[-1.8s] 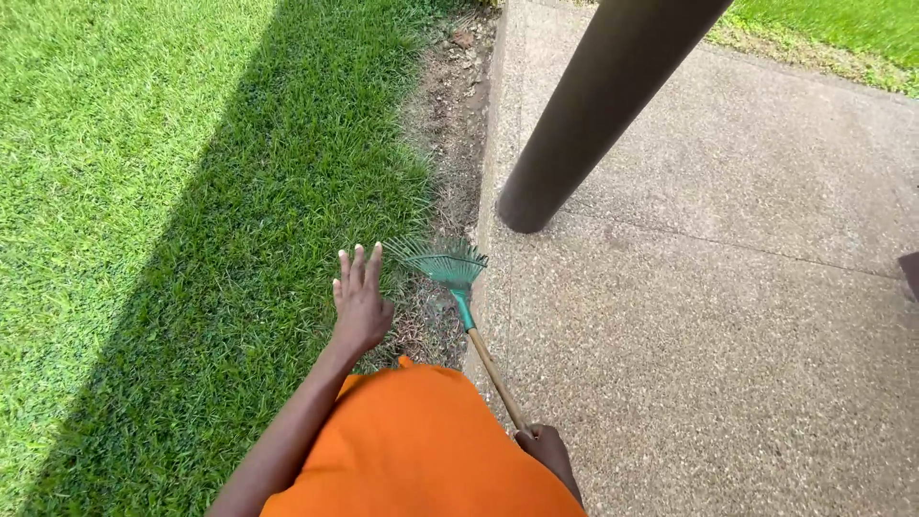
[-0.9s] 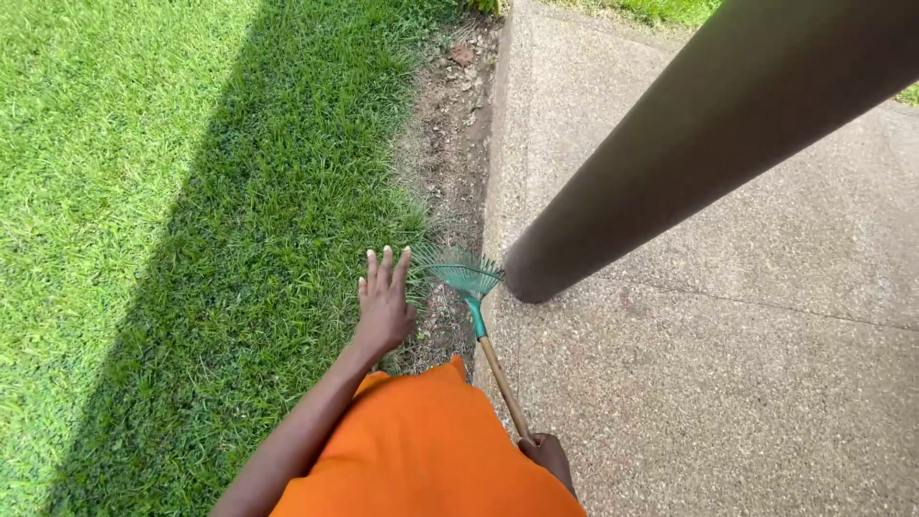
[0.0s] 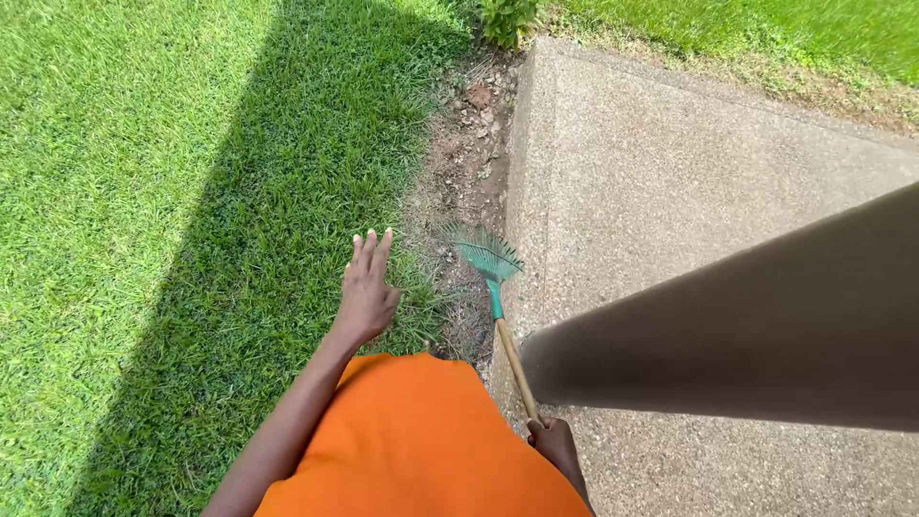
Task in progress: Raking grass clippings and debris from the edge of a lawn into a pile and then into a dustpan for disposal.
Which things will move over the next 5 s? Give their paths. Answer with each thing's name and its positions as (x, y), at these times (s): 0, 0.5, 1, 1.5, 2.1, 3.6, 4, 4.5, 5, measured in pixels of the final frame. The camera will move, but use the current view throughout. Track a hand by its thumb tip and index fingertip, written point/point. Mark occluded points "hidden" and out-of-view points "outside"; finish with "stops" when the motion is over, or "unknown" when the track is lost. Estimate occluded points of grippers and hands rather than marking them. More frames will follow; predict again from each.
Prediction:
green fan rake with wooden handle: (497, 306) (510, 212) (497, 185) (496, 143) (495, 79) (477, 96) (464, 127) (453, 169) (468, 225)
reddish-brown dry leaf: (478, 95) (478, 95) (478, 95) (478, 95) (478, 95) (455, 103) (449, 125) (442, 160) (461, 205)
left hand: (387, 288)/(386, 231) (434, 189)/(437, 137) (432, 103)/(438, 54) (431, 77)/(438, 35) (461, 67)/(463, 34) (455, 111)/(456, 86) (449, 128)/(452, 102) (421, 168)/(434, 146) (416, 204)/(434, 186)
right hand: (529, 419)/(530, 434) (546, 307)/(547, 318) (525, 270)/(527, 282) (523, 213)/(523, 221) (507, 121)/(510, 123) (501, 133)/(502, 139) (482, 167)/(484, 170) (468, 215)/(471, 215) (482, 275)/(482, 283)

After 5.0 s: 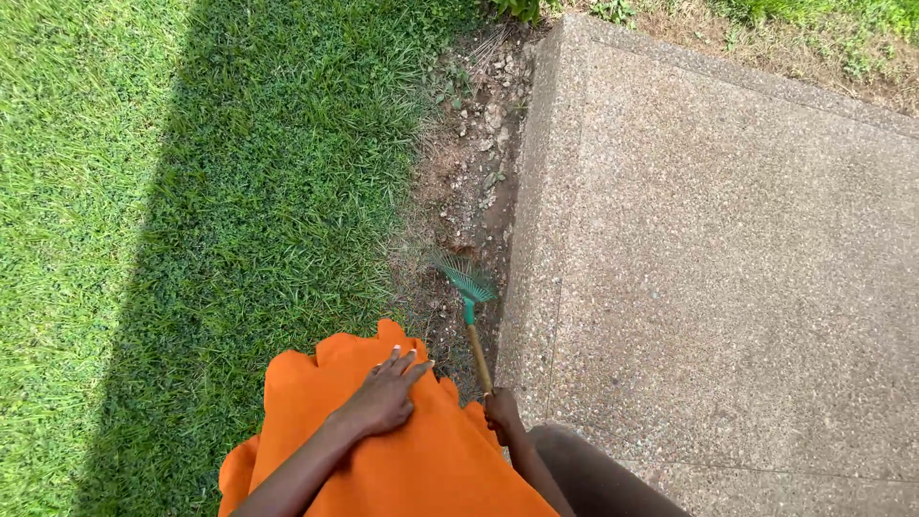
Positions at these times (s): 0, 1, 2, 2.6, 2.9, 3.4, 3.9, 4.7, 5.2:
green fan rake with wooden handle: (470, 316) (459, 276) (455, 238) (462, 343) (469, 292) (424, 249) (452, 335) (455, 254) (446, 304)
reddish-brown dry leaf: (461, 251) (446, 213) (448, 185) (443, 277) (447, 231) (418, 189) (423, 279) (454, 196) (435, 237)
left hand: (403, 402)/(428, 359) (431, 384)/(416, 337) (432, 422)/(443, 385) (434, 411)/(447, 369) (437, 401)/(451, 365) (430, 372)/(430, 336) (411, 306)/(396, 269) (420, 321)/(407, 288) (423, 344)/(411, 310)
right hand: (486, 391)/(486, 401) (475, 332)/(478, 330) (474, 295)/(476, 293) (501, 411)/(505, 391) (510, 364)/(509, 355) (449, 305)/(451, 309) (502, 399)/(502, 390) (472, 322)/(477, 310) (475, 374)/(479, 372)

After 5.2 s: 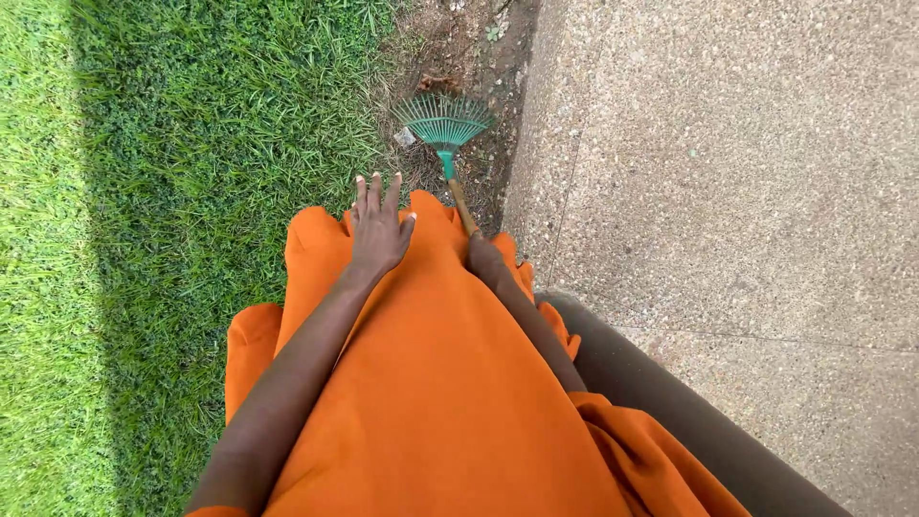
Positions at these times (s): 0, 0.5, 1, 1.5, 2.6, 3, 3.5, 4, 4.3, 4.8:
green fan rake with wooden handle: (448, 168) (438, 256) (444, 250) (442, 280) (441, 293) (450, 359) (459, 333) (438, 354) (443, 406) (472, 412)
reddish-brown dry leaf: (437, 85) (434, 183) (444, 185) (449, 202) (444, 222) (444, 281) (468, 275) (447, 290) (439, 342) (482, 362)
left hand: (411, 213)/(395, 173) (361, 290)/(348, 248) (336, 355)/(325, 317) (368, 382)/(362, 347) (394, 415)/(390, 381) (402, 422)/(400, 387) (408, 431)/(411, 398) (412, 451)/(412, 417) (411, 470)/(411, 435) (420, 470)/(420, 437)
right hand: (479, 247)/(484, 245) (458, 312)/(462, 316) (472, 317)/(472, 314) (452, 355)/(460, 346) (452, 361)/(456, 355) (464, 433)/(469, 424) (475, 403)/(472, 397) (456, 423)/(453, 428) (462, 455)/(461, 465) (484, 466)/(481, 467)

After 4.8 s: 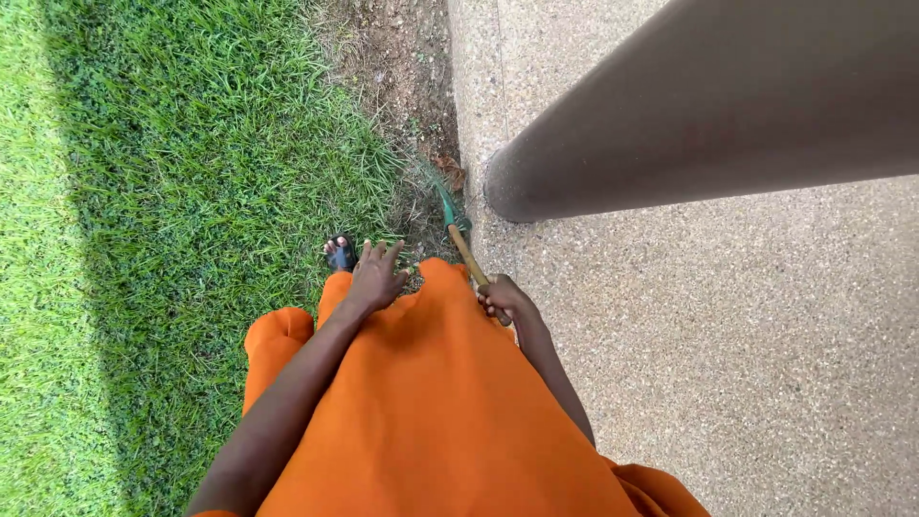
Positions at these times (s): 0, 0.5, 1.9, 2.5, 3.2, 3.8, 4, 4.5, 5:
green fan rake with wooden handle: (451, 221) (460, 209) (471, 188) (472, 190) (470, 174) stops
left hand: (407, 274)/(400, 241) (420, 267)/(415, 233) (417, 262)/(412, 231) (404, 259)/(396, 228) (403, 259)/(395, 228) (393, 319)/(385, 297) (398, 337)/(392, 317) (412, 379)/(409, 371) (417, 325)/(415, 297)
right hand: (481, 288)/(480, 292) (518, 222)/(513, 225) (515, 188)/(517, 185) (516, 196)/(518, 193) (501, 181)/(505, 184) (495, 291)/(494, 300) (473, 308)/(470, 313) (432, 355)/(424, 358) (502, 204)/(506, 180)

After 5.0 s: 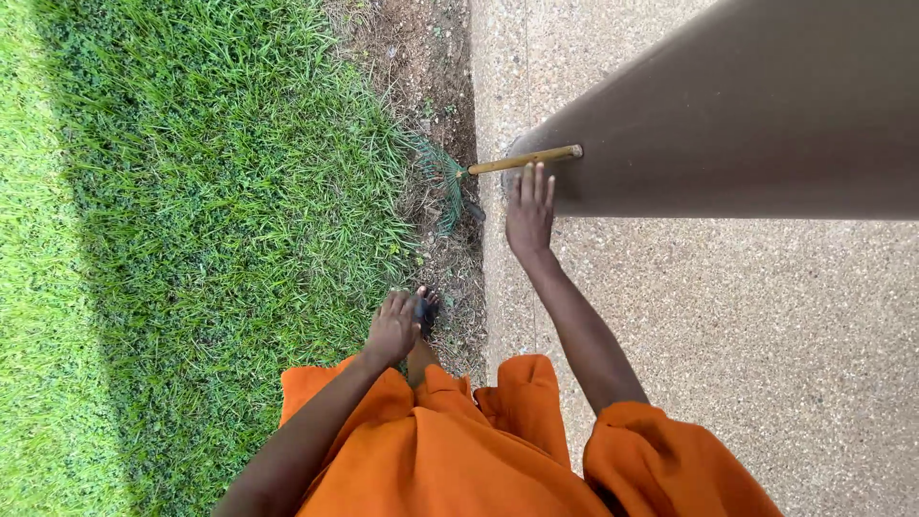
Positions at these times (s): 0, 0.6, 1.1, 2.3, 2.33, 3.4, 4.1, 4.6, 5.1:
green fan rake with wooden handle: (480, 168) (452, 211) (415, 253) (431, 312) (431, 302) (438, 353) (444, 319) (435, 345) (438, 414)
reddish-brown dry leaf: hidden (438, 172) (401, 174) (418, 238) (418, 223) (410, 277) (429, 253) (419, 278) (423, 345)
left hand: (417, 326)/(415, 296) (392, 333)/(383, 306) (373, 351)/(366, 323) (358, 417)/(350, 388) (357, 418)/(350, 389) (378, 424)/(367, 398) (389, 456)/(375, 426) (381, 470)/(360, 435) outside/(353, 508)
right hand: (513, 201)/(517, 175) (489, 249)/(491, 249) (449, 324)/(455, 309) (462, 378)/(466, 369) (461, 371)/(464, 360) (469, 419)/(468, 412) (468, 374)/(473, 368) (457, 397)/(462, 393) (462, 469)/(465, 467)

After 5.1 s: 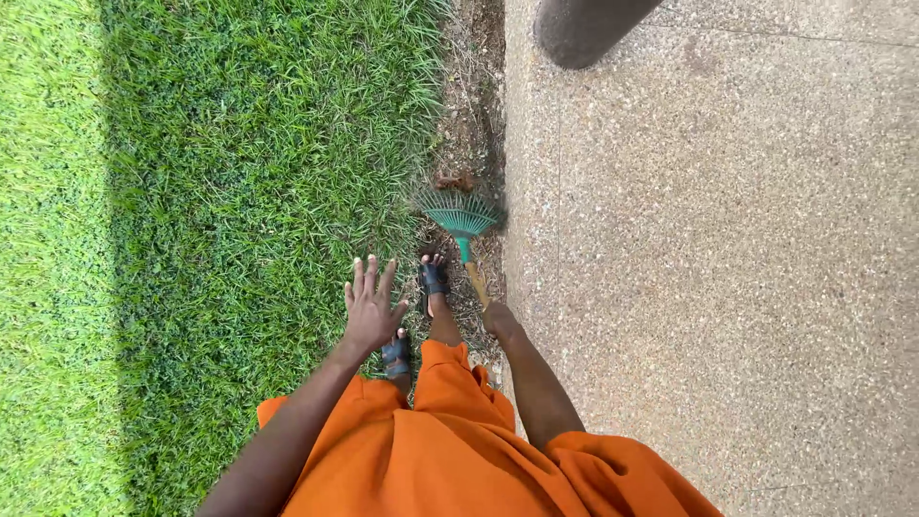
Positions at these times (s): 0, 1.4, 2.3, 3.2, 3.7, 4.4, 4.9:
green fan rake with wooden handle: (465, 253) (473, 277) (472, 219) (475, 326) (471, 257) (464, 347) (465, 410)
reddish-brown dry leaf: (454, 182) (449, 210) (456, 159) (460, 261) (456, 197) (451, 284) (453, 350)
left hand: (406, 303)/(390, 258) (416, 359)/(400, 323) (412, 377)/(396, 341) (418, 386)/(402, 350) (413, 395)/(396, 359) (401, 449)/(387, 408) (395, 493)/(382, 449)
right hand: (486, 315)/(489, 317) (499, 337)/(500, 338) (487, 277)/(492, 278) (504, 387)/(507, 391) (495, 317)/(498, 317) (480, 409)/(482, 406) (495, 476)/(495, 477)

